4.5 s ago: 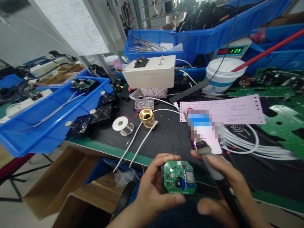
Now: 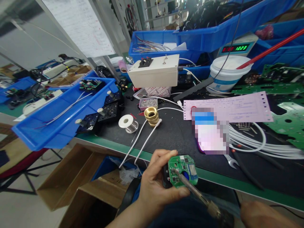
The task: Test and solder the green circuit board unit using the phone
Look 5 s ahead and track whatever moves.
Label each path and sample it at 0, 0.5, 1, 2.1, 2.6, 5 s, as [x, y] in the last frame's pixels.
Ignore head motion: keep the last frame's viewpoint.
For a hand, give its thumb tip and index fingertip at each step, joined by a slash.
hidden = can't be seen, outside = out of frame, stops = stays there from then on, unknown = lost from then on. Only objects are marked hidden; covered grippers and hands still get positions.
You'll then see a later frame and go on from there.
small green circuit board: [182, 170] [182, 170] [188, 177] [192, 172] [194, 172] [185, 166]
black electronic unit housing: [168, 175] [167, 174] [173, 180] [175, 178] [175, 176] [166, 172]
small blue rectangular component: [187, 176] [186, 176] [191, 185] [196, 181] [194, 179] [184, 172]
left hand: [192, 198]/[176, 155] [190, 195]/[174, 154] [195, 213]/[178, 160] [198, 195]/[188, 162] [196, 207]/[184, 159] [185, 190]/[173, 154]

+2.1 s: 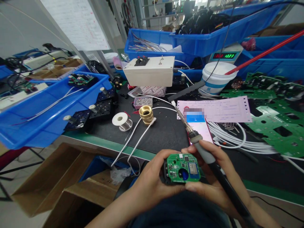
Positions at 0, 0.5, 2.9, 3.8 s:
small green circuit board: [183, 168] [184, 168] [177, 162] [175, 160]
black electronic unit housing: [167, 172] [167, 171] [159, 167] [161, 164]
small blue rectangular component: [186, 174] [184, 173] [176, 166] [177, 169]
left hand: [187, 188]/[180, 158] [185, 198]/[176, 155] [176, 183]/[166, 151] [173, 176]/[165, 146]

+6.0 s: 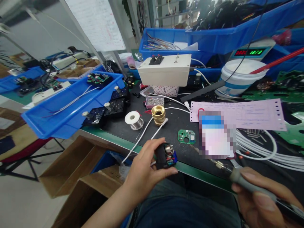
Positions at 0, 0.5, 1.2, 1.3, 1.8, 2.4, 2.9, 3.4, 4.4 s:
black electronic unit housing: [166, 156] [170, 148] [171, 148] [172, 148] [171, 147] [174, 148] [176, 149] [172, 148] [174, 152]
soldering iron with grey grip: [240, 179] [244, 177] [230, 183] [227, 182] [220, 177] [220, 178] [224, 180] [235, 183] [225, 179]
small blue rectangular component: [175, 157] [174, 149] [174, 140] [174, 140] [174, 140] [175, 141] [177, 140] [173, 140] [176, 148]
left hand: [175, 167]/[165, 140] [172, 161]/[173, 149] [172, 156]/[168, 137] [172, 156]/[169, 137] [174, 157]/[168, 137] [172, 155]/[171, 140] [173, 155]/[173, 142] [169, 153]/[168, 139] [171, 158]/[173, 150]
right hand: [256, 196]/[247, 180] [256, 192]/[250, 177] [238, 196]/[233, 182] [235, 196]/[231, 182] [224, 190]/[223, 173] [224, 192]/[223, 176] [232, 197]/[228, 178] [244, 201]/[237, 181] [235, 192]/[230, 177]

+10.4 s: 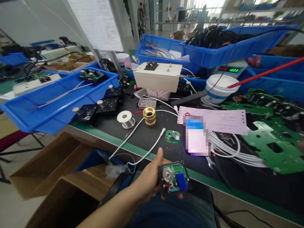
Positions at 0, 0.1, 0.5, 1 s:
black electronic unit housing: [174, 178] [174, 186] [171, 213] [173, 223]
small blue rectangular component: [181, 182] [182, 190] [181, 224] outside
left hand: [163, 148]/[181, 174] [162, 153]/[181, 180] [159, 170]/[174, 201] [164, 179]/[173, 219]

